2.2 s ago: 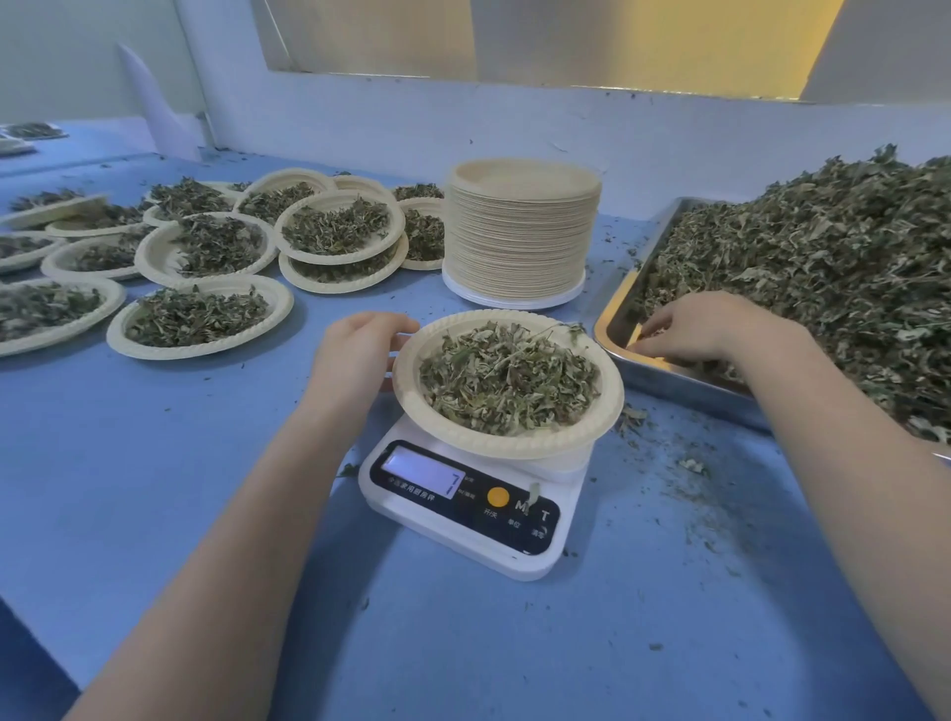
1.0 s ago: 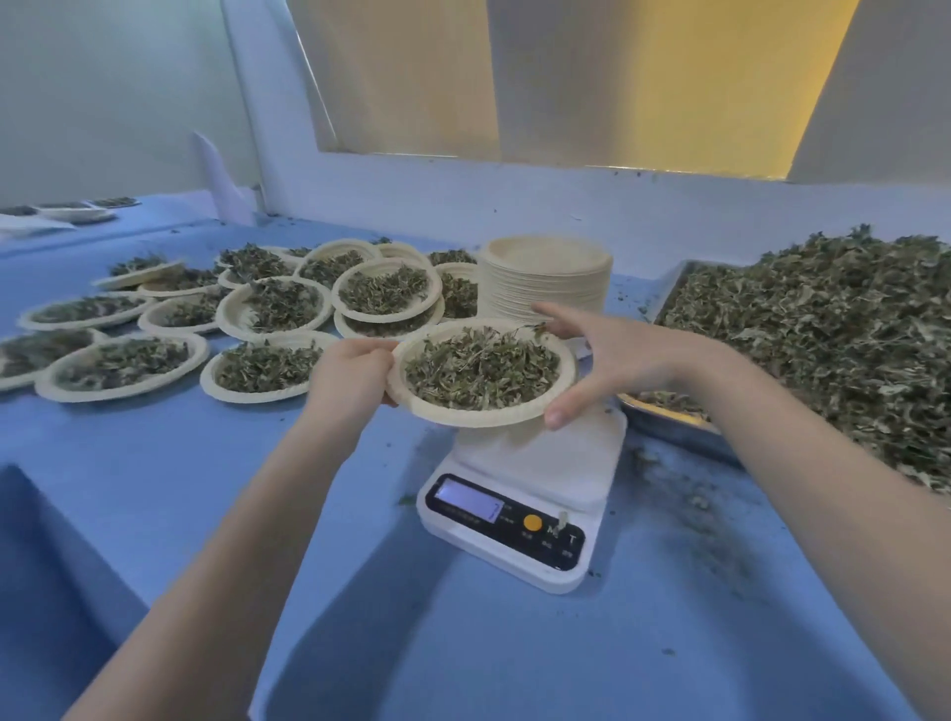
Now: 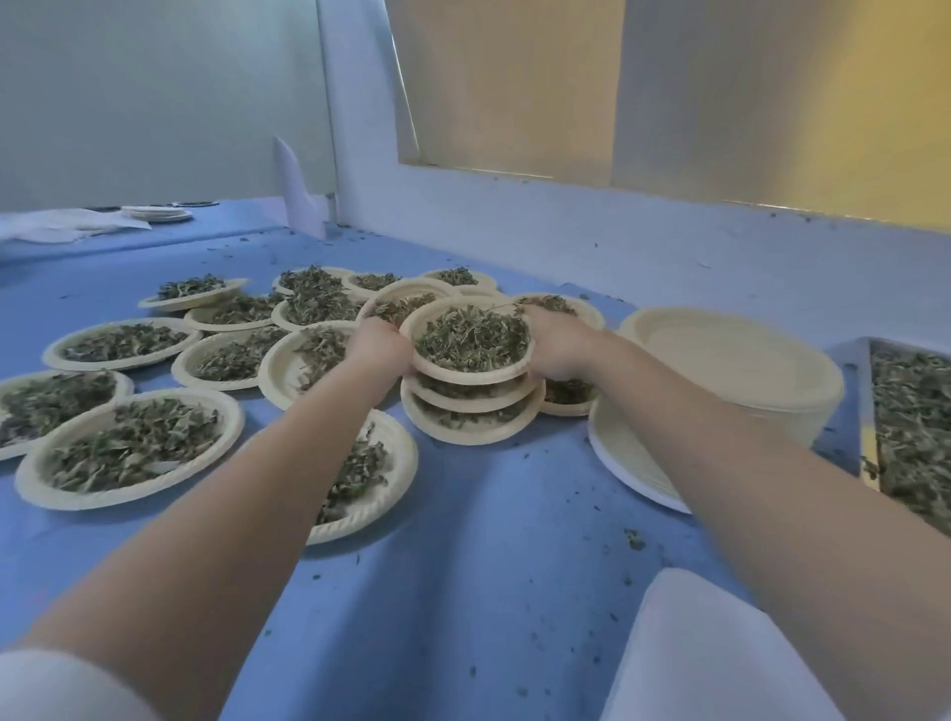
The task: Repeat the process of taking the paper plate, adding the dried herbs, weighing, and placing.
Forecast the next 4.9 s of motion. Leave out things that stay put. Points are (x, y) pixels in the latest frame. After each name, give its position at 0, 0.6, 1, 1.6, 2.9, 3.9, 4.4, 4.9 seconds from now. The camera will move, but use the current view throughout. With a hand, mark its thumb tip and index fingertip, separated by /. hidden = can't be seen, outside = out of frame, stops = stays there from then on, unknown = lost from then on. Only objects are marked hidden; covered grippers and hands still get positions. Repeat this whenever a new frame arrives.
paper plate: (728, 357) (728, 357) (718, 351) (808, 299) outside outside stops
left hand: (400, 352)/(412, 352) (591, 320)/(613, 328) (676, 359)/(624, 345) (673, 289)/(699, 297) (713, 627)/(584, 494) outside outside outside
right hand: (529, 371)/(526, 311) (663, 312)/(649, 298) (798, 381)/(823, 383) (889, 320)/(928, 342) (923, 673)/(866, 586) outside outside outside

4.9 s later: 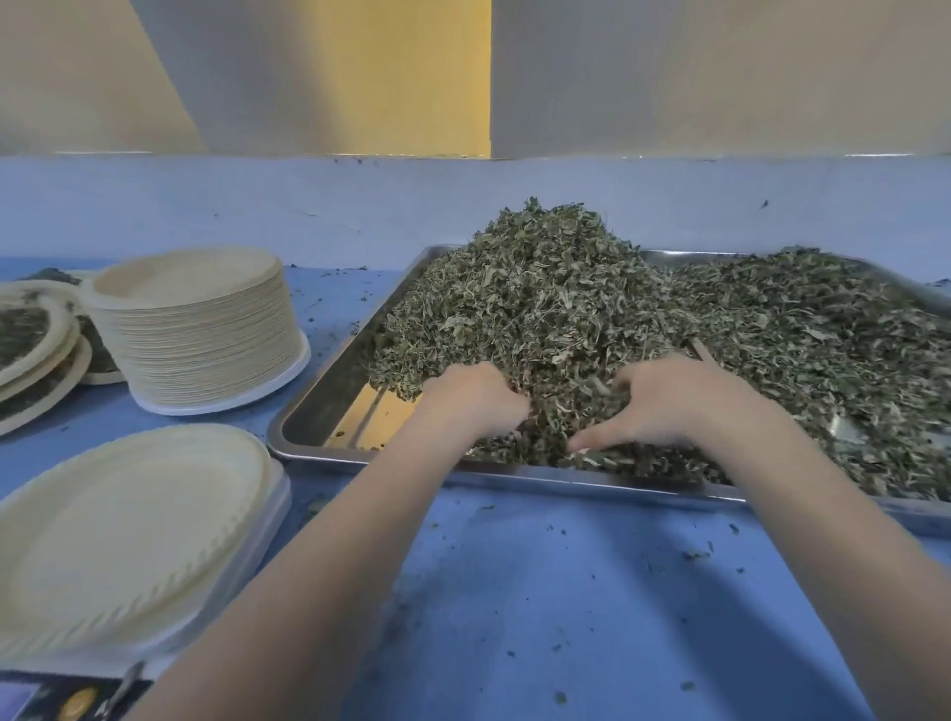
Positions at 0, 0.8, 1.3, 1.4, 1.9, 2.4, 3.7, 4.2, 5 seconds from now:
paper plate: (116, 535) (116, 535) (116, 535) (116, 535) (116, 535) (116, 535) outside outside outside
handful of dried herbs: (557, 409) (493, 358) (186, 348) (124, 431) (96, 524) (96, 524) outside outside outside
left hand: (511, 396)/(488, 381) (475, 352)/(485, 305) (140, 343)/(179, 311) (83, 415)/(140, 372) (37, 427)/(87, 399) (72, 452)/(106, 420) outside outside outside
right hand: (564, 449)/(608, 396) (475, 362)/(461, 312) (147, 352)/(131, 286) (68, 430)/(73, 366) (70, 408)/(74, 409) (82, 430)/(87, 433) outside outside outside

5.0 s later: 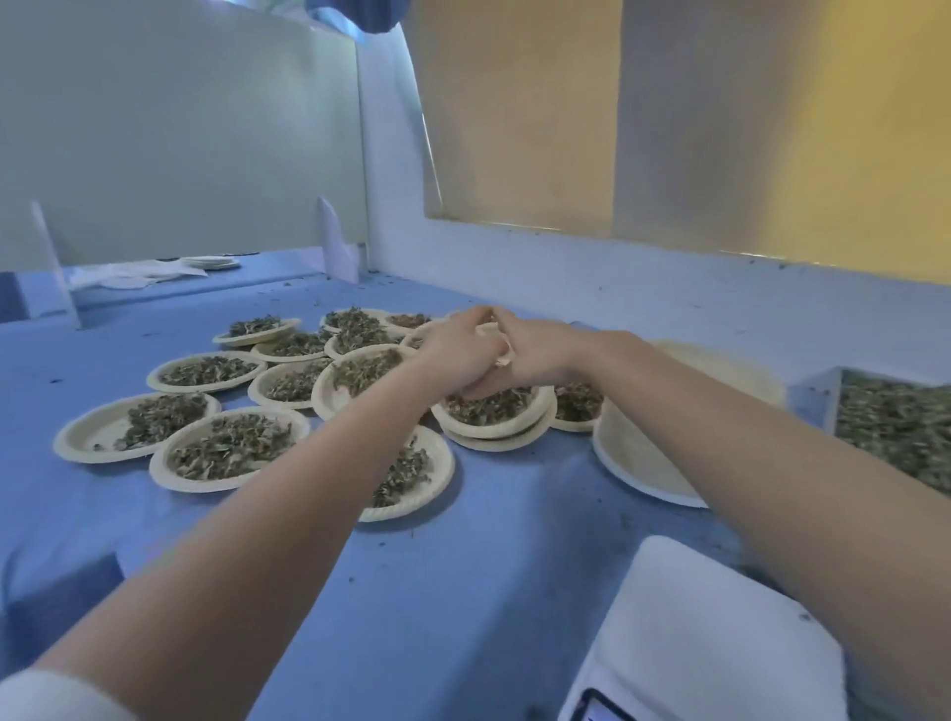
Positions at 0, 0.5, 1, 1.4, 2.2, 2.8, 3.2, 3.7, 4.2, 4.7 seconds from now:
paper plate: hidden (710, 366) (708, 374) (741, 348) (717, 631) (721, 641) (734, 657) stops
left hand: (492, 339)/(495, 304) (683, 362)/(650, 323) (635, 363)/(636, 364) (648, 334)/(675, 332) (626, 589)/(580, 510) (614, 550)/(599, 504) (652, 547)/(632, 492) (684, 548)/(664, 490) (636, 532)/(617, 486) (668, 533)/(650, 480)
right hand: (460, 393)/(485, 310) (727, 378)/(754, 355) (770, 394)/(778, 391) (812, 365)/(795, 351) (811, 621)/(814, 602) (776, 578)/(784, 529) (795, 618)/(798, 535) outside/(773, 582) outside/(772, 548) outside/(799, 551)

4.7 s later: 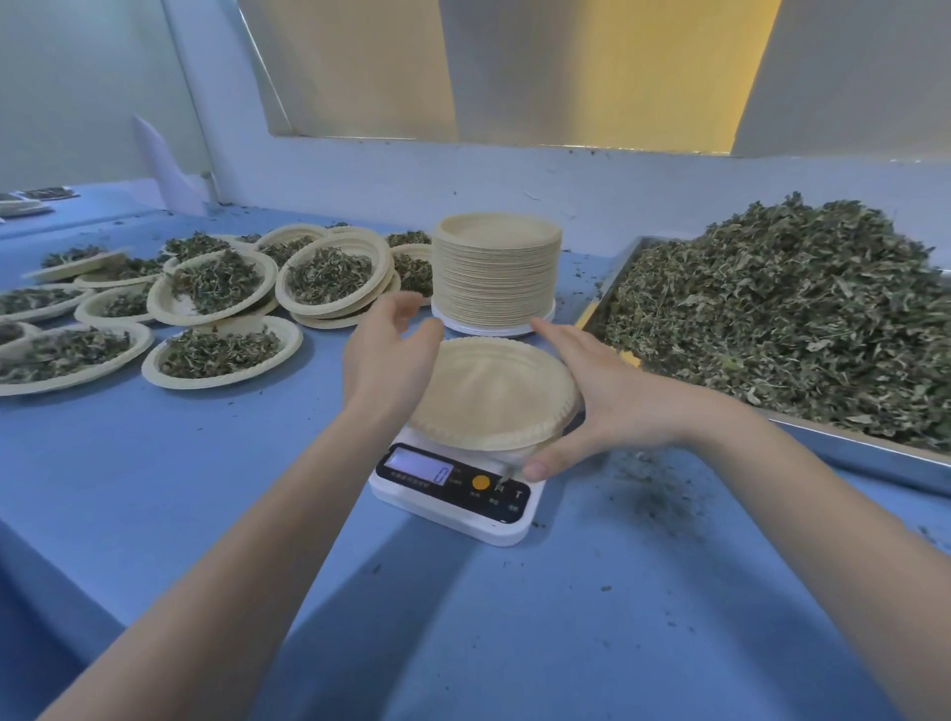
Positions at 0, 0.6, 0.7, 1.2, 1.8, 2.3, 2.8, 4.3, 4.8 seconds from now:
handful of dried herbs: hidden (786, 350) (793, 370) (769, 373) (660, 254) (486, 385) stops
left hand: (433, 318)/(424, 289) (751, 343)/(722, 323) (744, 361)/(708, 336) (743, 383)/(743, 368) (630, 263)/(643, 266) (457, 314)/(478, 301) (459, 311)/(488, 304) (425, 319)/(445, 310) (420, 318)/(441, 307)
right hand: (521, 477)/(522, 313) (749, 380)/(776, 319) (773, 415)/(799, 348) (749, 419)/(742, 349) (636, 287)/(648, 257) (460, 325)/(502, 309) (469, 303)/(471, 301) (479, 306)/(485, 285) (479, 304)/(483, 282)

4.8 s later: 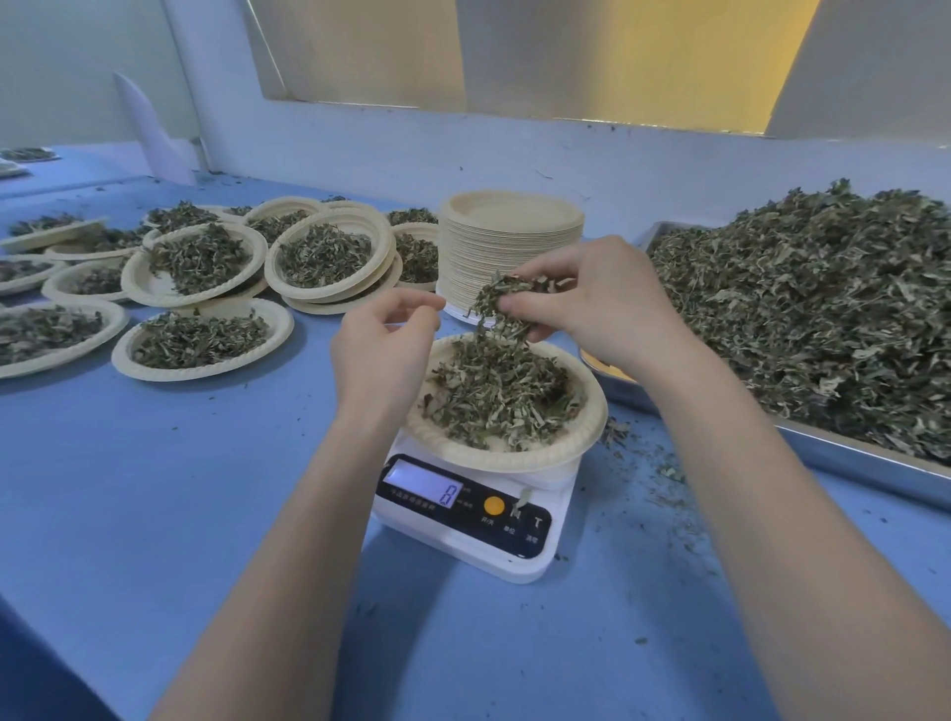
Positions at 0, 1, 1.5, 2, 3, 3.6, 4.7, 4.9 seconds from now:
paper plate: (504, 401) (504, 401) (504, 401) (474, 380) (32, 320) (43, 323) stops
paper plate: hidden hidden hidden hidden hidden (432, 189) (511, 213) (514, 198)
handful of dried herbs: (499, 391) (499, 391) (499, 391) (470, 370) (3, 300) (9, 314) stops
left hand: (426, 310)/(450, 299) (418, 312)/(442, 298) (415, 320)/(427, 304) (394, 327)/(415, 308) outside outside (450, 223)/(462, 229) (451, 205)/(450, 214)
right hand: (496, 298)/(500, 272) (464, 369)/(469, 345) (517, 378)/(529, 298) (529, 461)/(495, 295) (79, 322)/(66, 246) (56, 285)/(61, 188) (566, 228)/(569, 221) (574, 200)/(566, 198)

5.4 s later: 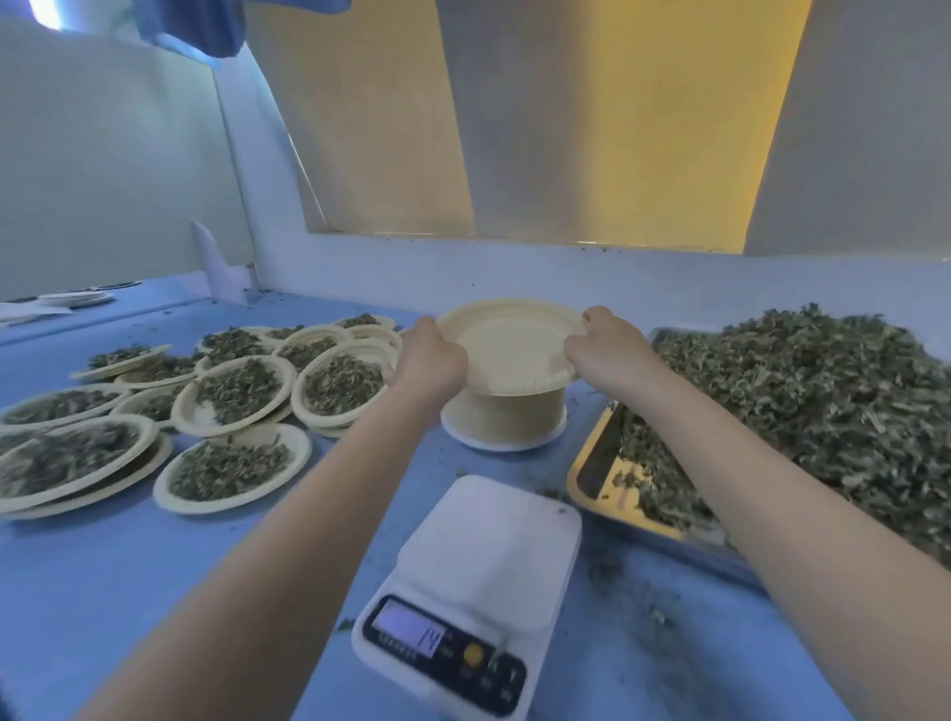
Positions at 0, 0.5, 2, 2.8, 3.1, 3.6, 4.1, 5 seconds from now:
paper plate: (511, 346) (481, 524) (476, 538) stops
handful of dried herbs: hidden hidden hidden (767, 482) (800, 452) (784, 480) (760, 410) (479, 530)
left hand: (433, 354)/(431, 323) (399, 519)/(393, 469) (597, 454)/(586, 415) (748, 517)/(698, 420) (807, 501)/(760, 394) (780, 542)/(762, 443) (753, 460)/(725, 379) (463, 486)/(464, 410)
right hand: (573, 342)/(572, 324) (544, 527)/(565, 527) (593, 462)/(602, 442) (759, 513)/(744, 460) (797, 492)/(801, 418) (774, 536)/(768, 441) (752, 446)/(736, 368) (475, 470)/(477, 441)

